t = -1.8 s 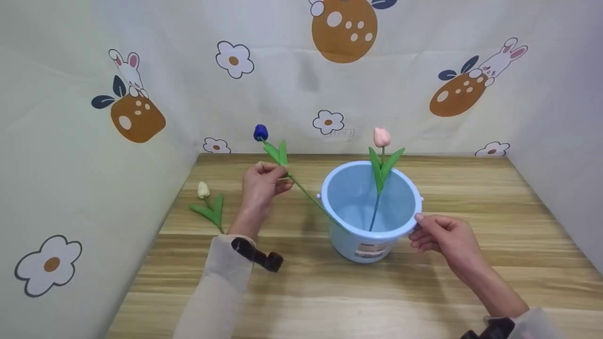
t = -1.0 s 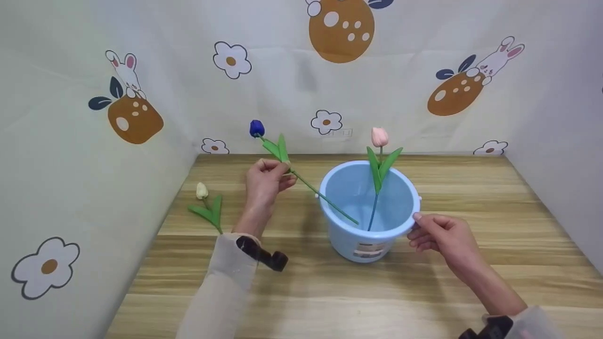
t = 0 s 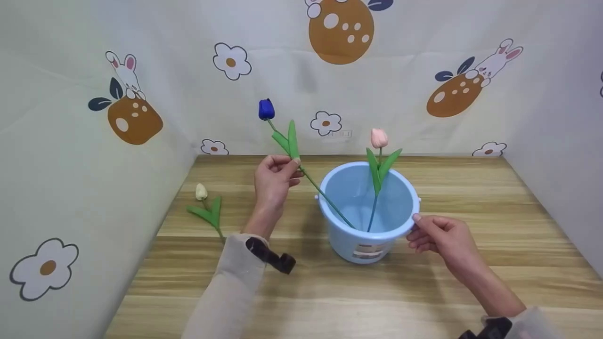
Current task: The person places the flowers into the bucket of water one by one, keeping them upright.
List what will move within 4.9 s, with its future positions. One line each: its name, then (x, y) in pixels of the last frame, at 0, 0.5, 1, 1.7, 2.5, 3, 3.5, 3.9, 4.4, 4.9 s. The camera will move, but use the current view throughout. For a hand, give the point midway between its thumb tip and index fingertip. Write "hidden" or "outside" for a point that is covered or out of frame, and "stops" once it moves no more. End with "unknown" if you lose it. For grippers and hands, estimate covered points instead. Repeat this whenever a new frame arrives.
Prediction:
blue tulip: (298, 164) (310, 164) (318, 166) (336, 169) (346, 175) (350, 179) stops
left hand: (292, 163) (304, 164) (314, 166) (331, 171) (342, 177) (344, 181) (347, 187) stops

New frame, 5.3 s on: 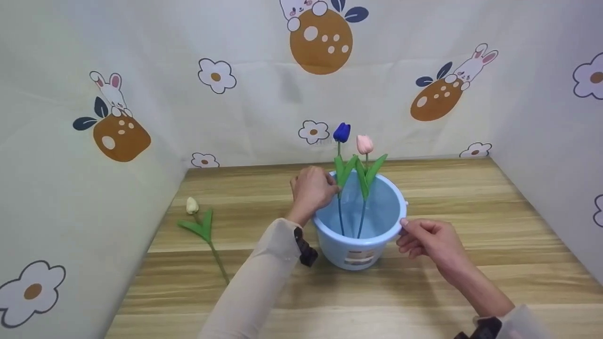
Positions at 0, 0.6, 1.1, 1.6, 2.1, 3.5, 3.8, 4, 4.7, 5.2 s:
left hand: (334, 191) (330, 188) (315, 183) (299, 182) (275, 189) (231, 216) (230, 218) (228, 219) (221, 221) (213, 227)

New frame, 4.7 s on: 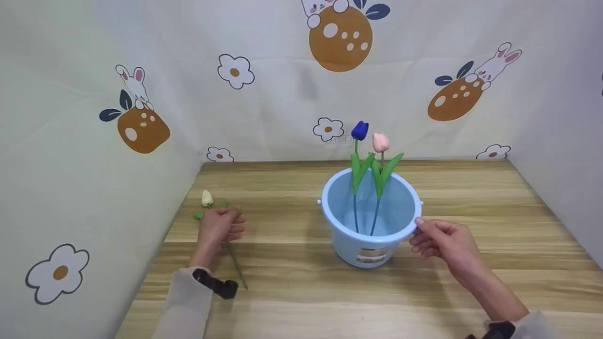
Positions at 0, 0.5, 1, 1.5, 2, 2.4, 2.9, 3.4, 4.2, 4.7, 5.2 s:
white tulip: (222, 234) (222, 234) (222, 234) (222, 234) (222, 234) (222, 234) (223, 232) (224, 231) (227, 228) (232, 226) (237, 224)
left hand: (235, 214) (228, 219) (221, 221) (214, 225) (211, 238) (214, 238) (216, 237) (216, 236) (222, 230) (224, 229) (229, 228)

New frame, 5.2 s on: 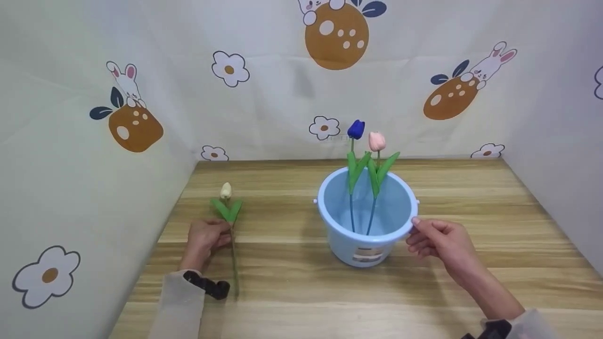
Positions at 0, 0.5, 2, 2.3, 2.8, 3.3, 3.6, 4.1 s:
white tulip: (232, 224) (236, 219) (246, 213) (247, 211) (249, 208) (251, 205) (255, 202) (257, 200)
left hand: (224, 228) (230, 221) (240, 215) (241, 214) (244, 211) (246, 209) (249, 205) (253, 203)

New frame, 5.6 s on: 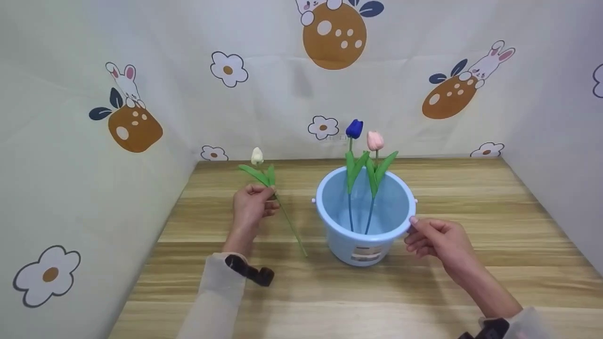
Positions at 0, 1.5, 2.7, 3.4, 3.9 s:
white tulip: (272, 189) (268, 181) (274, 172) (282, 168) (294, 169)
left hand: (268, 192) (264, 182) (269, 173) (278, 169) (290, 171)

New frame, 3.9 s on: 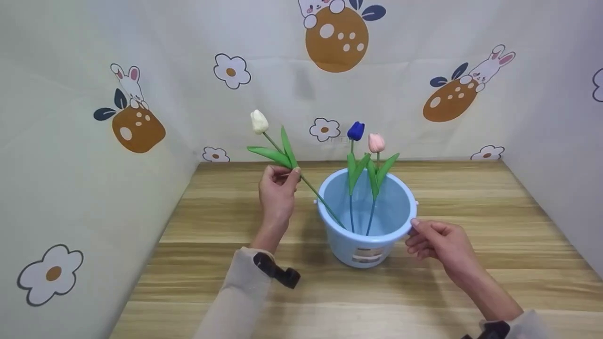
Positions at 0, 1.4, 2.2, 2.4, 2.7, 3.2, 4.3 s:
white tulip: (296, 170) (323, 181) (332, 186) (332, 186) (332, 187) (330, 188) hidden
left hand: (291, 172) (319, 181) (327, 186) stops

